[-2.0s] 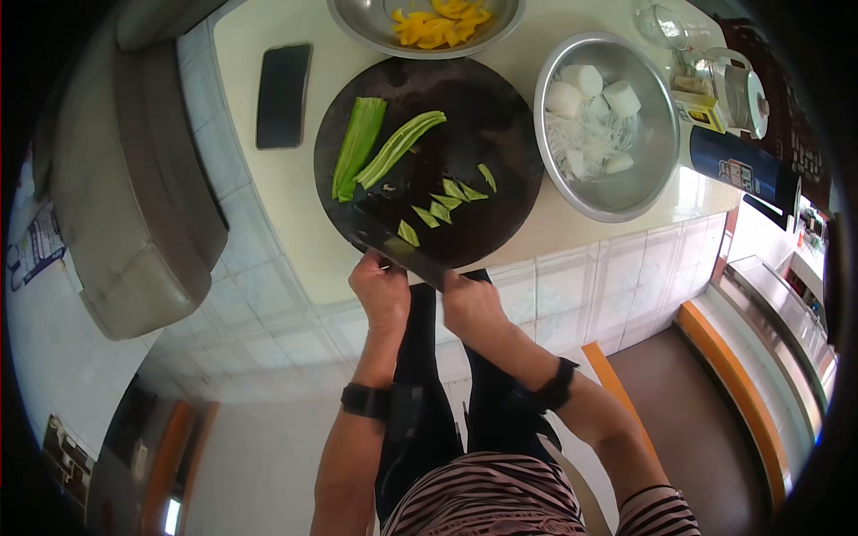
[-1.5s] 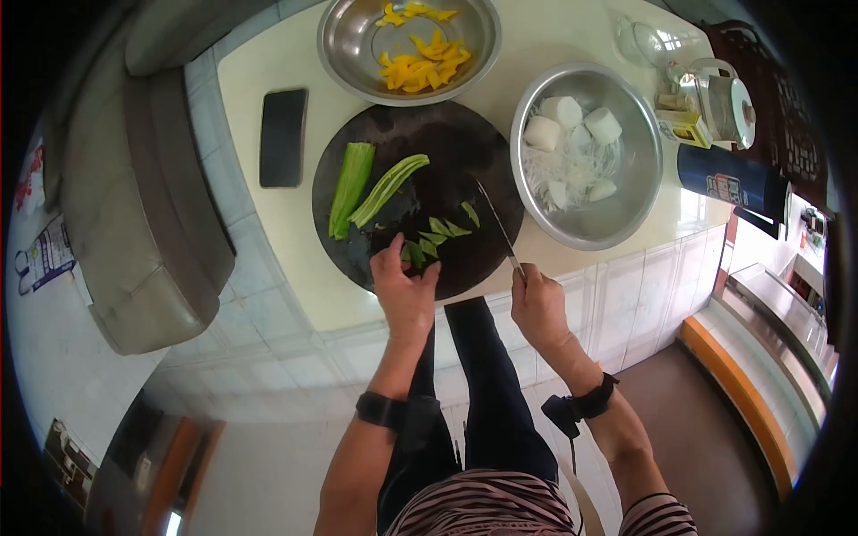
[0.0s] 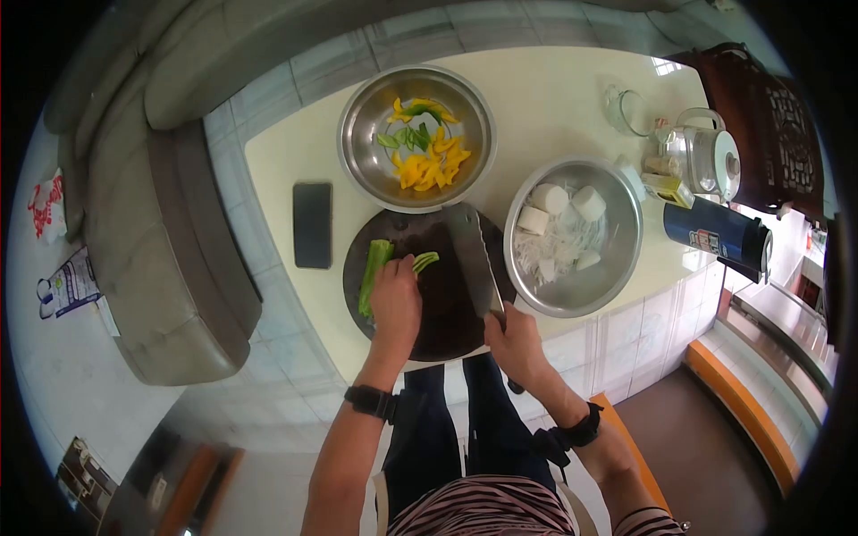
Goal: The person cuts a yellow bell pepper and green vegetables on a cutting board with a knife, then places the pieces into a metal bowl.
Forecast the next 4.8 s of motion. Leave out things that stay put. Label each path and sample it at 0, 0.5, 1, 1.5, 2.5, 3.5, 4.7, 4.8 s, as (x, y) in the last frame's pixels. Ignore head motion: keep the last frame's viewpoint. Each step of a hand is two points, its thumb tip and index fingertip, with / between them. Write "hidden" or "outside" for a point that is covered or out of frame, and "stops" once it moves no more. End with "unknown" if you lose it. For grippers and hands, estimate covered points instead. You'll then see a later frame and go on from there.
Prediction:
steel cleaver: (475, 263) (468, 303) (460, 298) (439, 276) (461, 308) (470, 319) (456, 328) (457, 328)
curved pale green pepper strip: (416, 264) (451, 288) (454, 295) (440, 301) (420, 294) (442, 303) (417, 311) (418, 312)
left hand: (415, 275)/(412, 260) (444, 284)/(440, 275) (451, 281)/(446, 276) (434, 296)/(433, 289) (431, 312)/(439, 296) (451, 313)/(445, 301) (425, 330)/(427, 319) (424, 332)/(426, 320)
right hand: (487, 315)/(493, 322) (492, 344)/(495, 331) (490, 342)/(493, 326) (475, 319)/(477, 313) (504, 340)/(504, 333) (489, 349)/(493, 348) (500, 357)/(500, 352) (504, 354)/(505, 350)

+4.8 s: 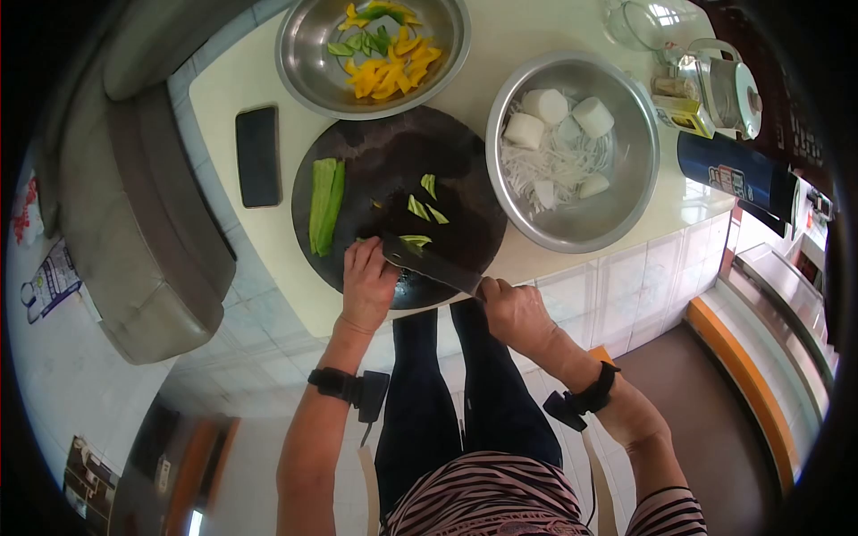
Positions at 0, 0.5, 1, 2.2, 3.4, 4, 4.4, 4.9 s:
steel cleaver: (433, 265) (391, 249) (439, 259) (447, 262) (432, 273) (451, 263) (438, 271) (426, 269)
curved pale green pepper strip: (386, 249) (396, 250) (406, 251) (398, 264) (410, 267) (418, 259) (425, 260) (403, 279)
left hand: (392, 272)/(393, 257) (393, 274)/(398, 258) (405, 263)/(396, 247) (389, 271)/(392, 255) (413, 275)/(410, 261) (424, 275)/(418, 271) (426, 274)/(425, 266) (408, 277)/(408, 272)
right hand: (493, 299)/(495, 293) (454, 289)/(452, 262) (470, 303)/(475, 301) (481, 301)/(485, 295) (484, 304)/(484, 297) (477, 304)/(482, 299) (479, 317)/(482, 310) (475, 313)/(477, 305)

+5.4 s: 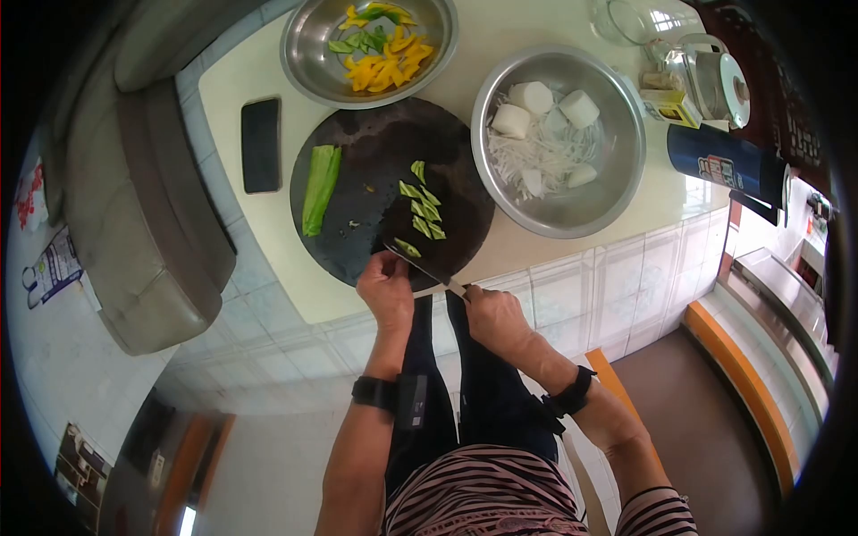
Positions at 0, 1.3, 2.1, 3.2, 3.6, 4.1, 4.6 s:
steel cleaver: (421, 265) (454, 214) (416, 95) (439, 148) (473, 221) (443, 239) (444, 216)
wide green pepper strip: (318, 189) (318, 189) (318, 189) (333, 179) (413, 229) (432, 235) (404, 224)
bunch of green pepper pieces: (424, 205) (416, 205) (396, 93) (379, 37) stops
left hand: (401, 257)/(398, 255) (420, 230)/(391, 169) (383, 116)/(372, 48) (319, 184)/(310, 171) (408, 225)/(390, 198) (430, 227)/(420, 213) (397, 223)/(405, 207)
right hand: (473, 304)/(474, 300) (472, 259)/(473, 259) (424, 164)/(436, 199) (462, 217)/(466, 230) (495, 279)/(496, 267) (483, 292)/(484, 277) (477, 265)/(477, 254)

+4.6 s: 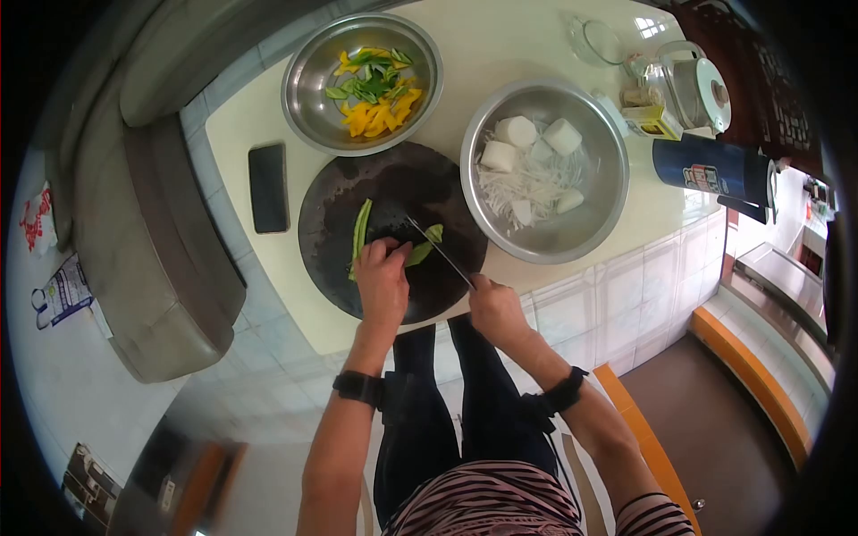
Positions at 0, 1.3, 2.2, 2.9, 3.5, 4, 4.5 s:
steel cleaver: (441, 251) (413, 255) (400, 268) (431, 282) (432, 281) (424, 286) (424, 282)
wide green pepper strip: (405, 260) (393, 274) (390, 284) (388, 282) (385, 279) (381, 285) (396, 286)
left hand: (398, 260)/(404, 245) (421, 286)/(427, 270) (415, 296)/(424, 282) (409, 294)/(418, 281) (407, 298)/(412, 279) (405, 303)/(410, 287) (397, 306)/(406, 287)
right hand: (474, 295)/(473, 284) (474, 285)/(470, 270) (465, 294)/(458, 268) (490, 307)/(487, 297) (485, 306)/(485, 297) (480, 311)/(478, 304) (475, 308)/(474, 302)

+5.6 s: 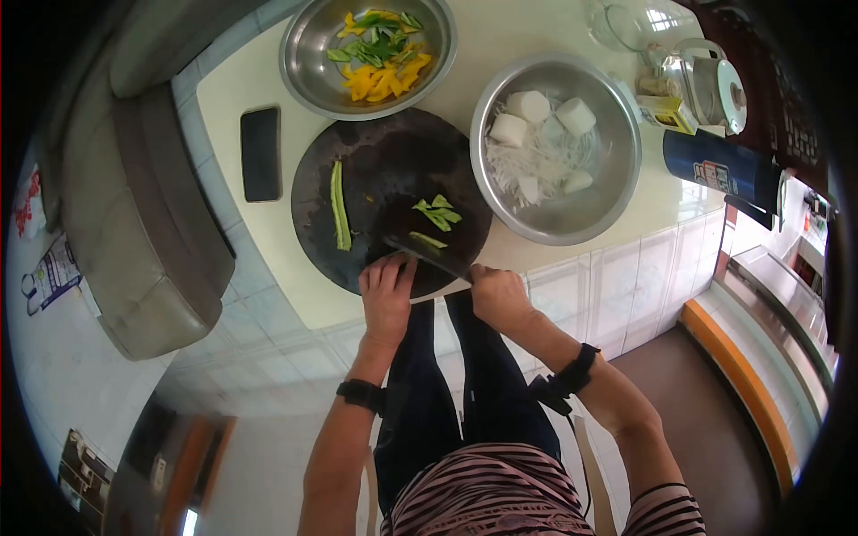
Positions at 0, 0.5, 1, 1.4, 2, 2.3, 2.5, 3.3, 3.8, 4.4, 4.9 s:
steel cleaver: (430, 256) (414, 269) (415, 264) (412, 278) (410, 269) (410, 285) (411, 283) (402, 291) (376, 281) (460, 226) (438, 241)
bunch of green pepper slices: (437, 213) (437, 213) (437, 213) (437, 213) (437, 213) (437, 213) (437, 213) (437, 213) (437, 213) (427, 233) (418, 236)
left hand: (405, 282)/(408, 263) (398, 281)/(401, 266) (400, 285)/(404, 265) (393, 288)/(395, 272) (392, 290)/(396, 274) (387, 298)/(392, 281) (388, 299)/(392, 282) (385, 301)/(388, 291) (379, 296)/(379, 288) (439, 265)/(393, 229) (420, 259)/(396, 216)
right hand: (478, 287)/(477, 279) (473, 294)/(470, 283) (467, 295)/(467, 288) (471, 302)/(469, 295) (465, 299)/(462, 292) (468, 306)/(466, 300) (467, 303)/(464, 297) (458, 306)/(458, 304) (434, 304)/(430, 294) (490, 270)/(495, 270) (460, 291)/(474, 306)

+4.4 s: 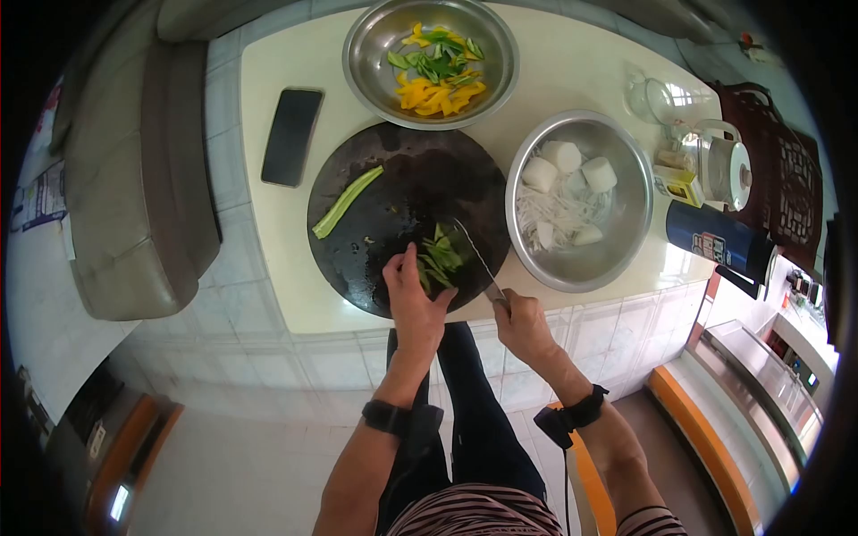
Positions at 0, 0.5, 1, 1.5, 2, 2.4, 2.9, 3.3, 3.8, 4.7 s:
steel cleaver: (476, 256) (453, 266) (483, 113) (469, 158) (470, 251) (437, 296) (418, 288) (385, 256) (429, 296) (349, 285)
narrow green pepper strip: (346, 200) (346, 200) (346, 200) (349, 195) (386, 258) (413, 277) (413, 279) (410, 287) (376, 281) hidden
bunch of green pepper slices: (438, 257) (429, 259) (449, 108) (432, 59) stops
left hand: (447, 290)/(412, 244) (432, 280)/(418, 233) (442, 111)/(433, 58) (345, 181)/(344, 159) (377, 253)/(371, 248) (403, 277)/(398, 274) (401, 278)/(402, 277) (404, 276)/(399, 278) (380, 297)/(384, 283) (362, 307)/(370, 288)
right hand: (498, 304)/(502, 305) (465, 319)/(476, 337) (482, 195)/(483, 218) (479, 224)/(479, 246) (484, 310)/(485, 309) (464, 338)/(463, 322) (453, 337)/(453, 315) (428, 309)/(429, 299) (476, 332)/(476, 322) (417, 308)/(411, 295)

